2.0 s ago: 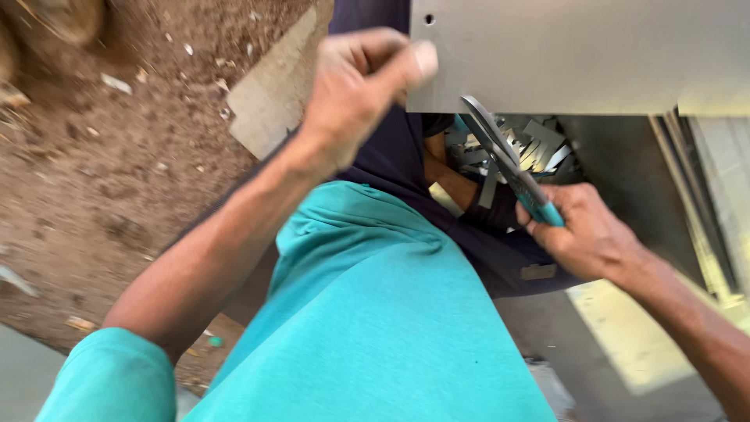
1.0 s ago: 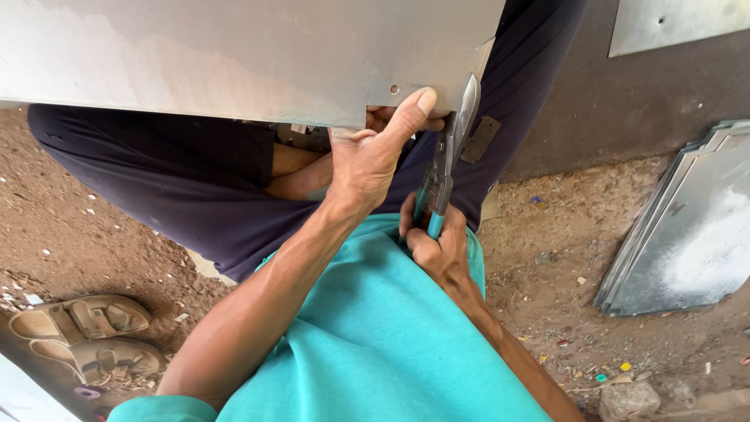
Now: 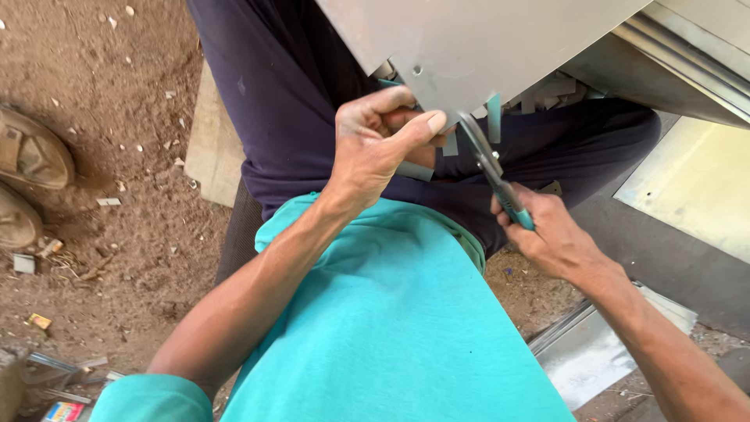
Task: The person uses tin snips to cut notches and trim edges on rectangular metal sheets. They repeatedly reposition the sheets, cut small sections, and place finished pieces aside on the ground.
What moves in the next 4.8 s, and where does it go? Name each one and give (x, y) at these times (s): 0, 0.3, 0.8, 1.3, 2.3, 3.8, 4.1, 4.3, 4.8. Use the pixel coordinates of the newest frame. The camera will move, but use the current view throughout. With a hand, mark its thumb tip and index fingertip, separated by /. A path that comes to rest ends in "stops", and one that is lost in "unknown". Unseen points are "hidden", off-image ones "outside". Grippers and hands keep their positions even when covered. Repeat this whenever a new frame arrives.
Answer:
tin snips with teal handles: (495, 170) (496, 178) (455, 210) (474, 220) (486, 246) stops
large metal sheet with ring mark: (475, 47) (469, 51) outside outside outside outside outside outside outside
large metal sheet with corner holes: (694, 188) (694, 188) (694, 188) (694, 188) (694, 188) (694, 188) (694, 188) outside outside
left hand: (435, 121)/(420, 131) (459, 123)/(454, 107) (422, 149)/(411, 126) (513, 229)/(504, 227) outside outside unknown
right hand: (512, 225)/(499, 218) (514, 239)/(506, 236) (468, 260)/(490, 256) (435, 231)/(435, 215) (645, 256)/(647, 249) outside outside (683, 268)/(681, 263) (680, 288)/(674, 281)

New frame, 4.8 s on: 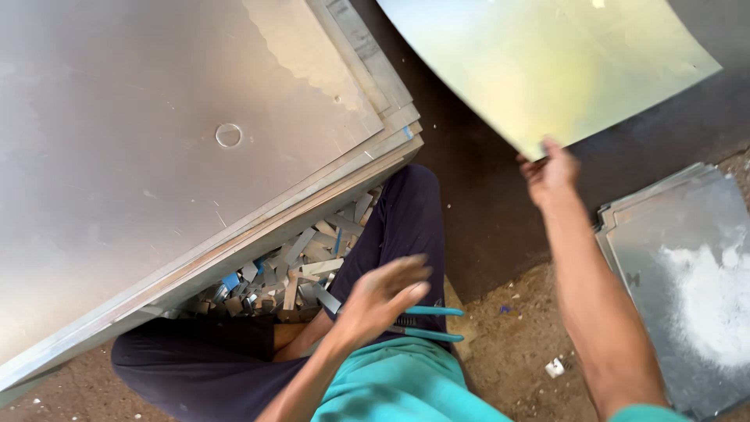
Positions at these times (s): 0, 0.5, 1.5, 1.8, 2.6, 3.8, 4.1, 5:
large metal sheet with corner holes: (551, 59) (594, 133) (329, 121) (197, 187) (126, 242) (188, 229) (186, 227) (183, 219)
small dark metal template: (386, 255) (386, 255) (386, 255) hidden hidden (338, 257) (471, 189) (398, 219)
left hand: (420, 287)/(419, 258) (484, 86)/(477, 90) (261, 230)/(251, 206) (198, 334)/(199, 336) (309, 255)/(293, 207) (309, 236)/(332, 182) (304, 233)/(329, 181) (341, 249)/(336, 206)
right hand: (547, 142)/(541, 141) (728, 295)/(716, 287) (552, 219)/(550, 218) (508, 219)/(514, 215) (399, 272)/(383, 262) (332, 237)/(336, 224) (453, 185)/(444, 174) (403, 236)/(406, 211)

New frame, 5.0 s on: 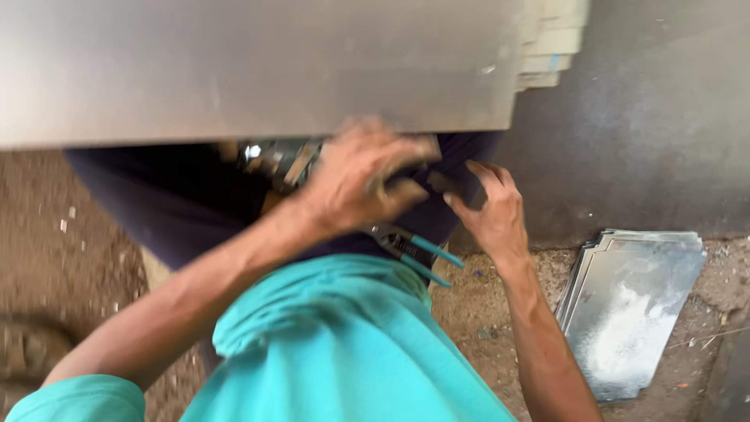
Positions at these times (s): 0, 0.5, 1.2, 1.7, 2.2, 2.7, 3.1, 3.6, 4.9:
tin snips with teal handles: (404, 246) (382, 259) (276, 247) (300, 214) (379, 188) (376, 179) (363, 178) (370, 171) (514, 205)
large metal sheet with corner holes: (258, 68) (245, 156) (176, 195) (165, 194) (236, 122) (248, 129) (235, 135) (214, 129) (225, 90)
small dark metal template: (442, 183) (435, 163) (425, 137) stops
left hand: (414, 189)/(434, 143) (259, 194)/(262, 181) (226, 260)/(238, 253) (172, 243)/(197, 219) (345, 137)/(355, 133) (344, 139)/(349, 143) (341, 153)/(342, 165) (344, 160)/(346, 166) (348, 147)/(352, 141)
right hand: (455, 203)/(469, 180) (429, 292)/(427, 281) (365, 266)/(347, 253) (386, 241)/(380, 236) (374, 261)/(366, 232) (369, 246)/(364, 240) (362, 237)/(359, 228) (371, 225)/(368, 222) (474, 254)/(465, 241)

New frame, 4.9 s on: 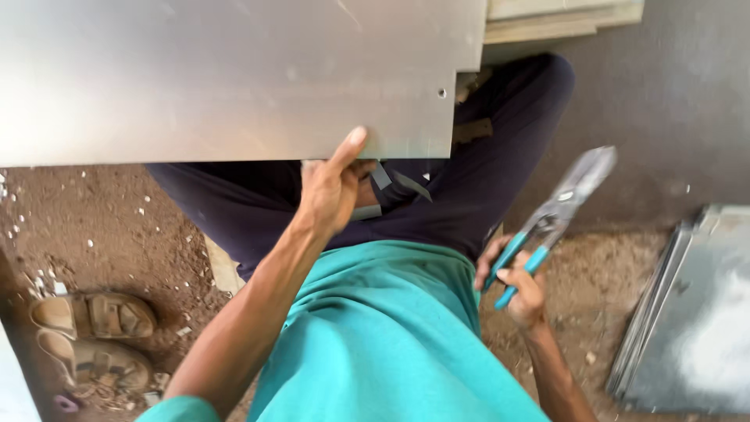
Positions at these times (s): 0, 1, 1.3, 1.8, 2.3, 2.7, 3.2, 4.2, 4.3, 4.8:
tin snips with teal handles: (551, 220) (471, 147) (451, 169) (423, 176) (399, 162) (378, 161) (446, 176) (433, 170) (436, 180) (438, 179)
large metal sheet with corner holes: (240, 80) (302, 56) (279, 69) (277, 116) (277, 114) (278, 113) (280, 114) (269, 107) (260, 111) (254, 119)
left hand: (370, 145)/(375, 137) (464, 89)/(467, 87) (422, 90)/(426, 93) (305, 182)/(296, 158) (302, 181)/(291, 153) (311, 183)/(306, 160) (290, 164)/(303, 150) (397, 126)/(400, 132) (375, 119)/(380, 120) (365, 130)/(377, 130)
right hand: (499, 266)/(490, 250) (430, 209)/(421, 194) (430, 237)/(417, 219) (465, 223)/(435, 204) (444, 192)/(440, 186) (428, 188)/(429, 184) (468, 240)/(448, 223) (415, 239)/(410, 231) (423, 247)/(415, 231) (451, 241)/(441, 224)

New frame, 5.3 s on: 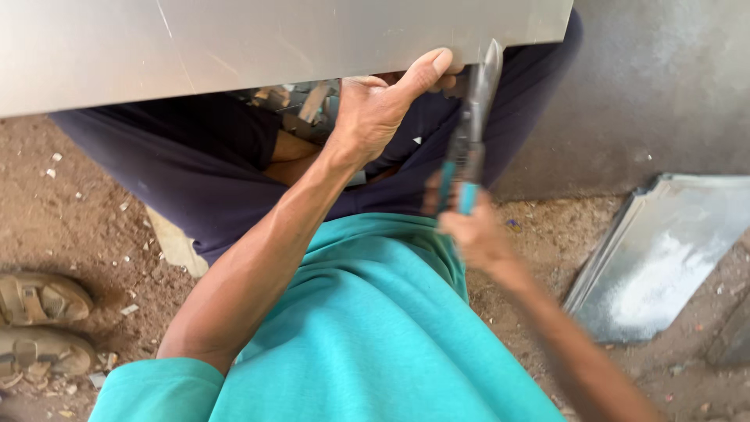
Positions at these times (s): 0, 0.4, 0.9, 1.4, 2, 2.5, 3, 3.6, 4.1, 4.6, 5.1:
tin snips with teal handles: (473, 131) (446, 120) (489, 119) (456, 129) (475, 128) (461, 164) (415, 118) (422, 122) (453, 110) (462, 116) (361, 166)
large metal sheet with corner holes: (270, 45) (256, 47) (265, 45) (249, 42) (239, 41) (259, 41) (269, 57) (213, 67) (219, 60) (280, 24) (169, 105)
left hand: (436, 65)/(439, 57) (442, 61)/(443, 55) (418, 60)/(425, 60) (437, 60)/(436, 53) (452, 63)/(445, 63) (250, 76)/(267, 71) (285, 86)/(305, 79) (393, 45)/(401, 40) (380, 41)/(381, 49) outside/(13, 145) (170, 150)/(180, 135)
right hand: (444, 215)/(430, 183) (413, 193)/(406, 177) (508, 191)/(492, 175) (435, 217)/(424, 183) (482, 190)/(484, 181) (478, 227)/(462, 208) (450, 188)/(435, 174) (392, 213)/(379, 182) (458, 170)/(467, 162) (459, 189)/(458, 186) (401, 224)/(385, 213)

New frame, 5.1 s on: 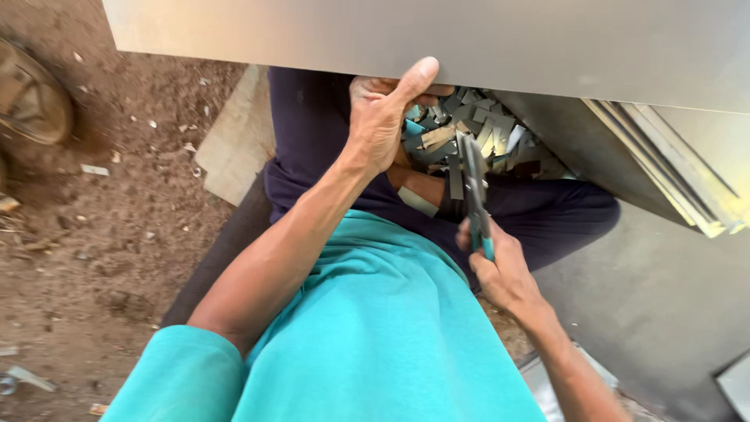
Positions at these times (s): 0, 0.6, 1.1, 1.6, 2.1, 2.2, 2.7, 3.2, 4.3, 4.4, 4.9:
tin snips with teal handles: (473, 195) (462, 128) (519, 147) (586, 159) (502, 278) (521, 266) stops
large metal sheet with corner holes: (428, 45) (447, 48) (405, 49) (445, 48) (456, 41) (446, 30) (405, 12) (552, 81) (552, 45) (552, 57) (546, 66)
small dark metal template: (526, 169) (526, 169) (526, 169) (526, 169) (526, 169) (526, 169) (563, 178) (622, 194) hidden hidden (660, 181)
left hand: (413, 74)/(420, 70) (391, 67)/(405, 68) (485, 91)/(488, 97) (548, 117)/(547, 114) (558, 148)/(553, 133) (529, 164)/(532, 139) (305, 56)/(301, 50) (525, 157)/(500, 167) (560, 171)/(541, 186) (559, 173)/(542, 185) (564, 180)/(534, 199)
right hand: (478, 258)/(467, 241) (493, 209)/(485, 199) (471, 227)/(460, 203) (500, 218)/(499, 217) (502, 318)/(510, 307) (512, 290)/(519, 280) (541, 153)/(542, 146) (636, 197)/(652, 192) (669, 200)/(664, 193) (640, 231)/(631, 220) (700, 195)/(713, 185)

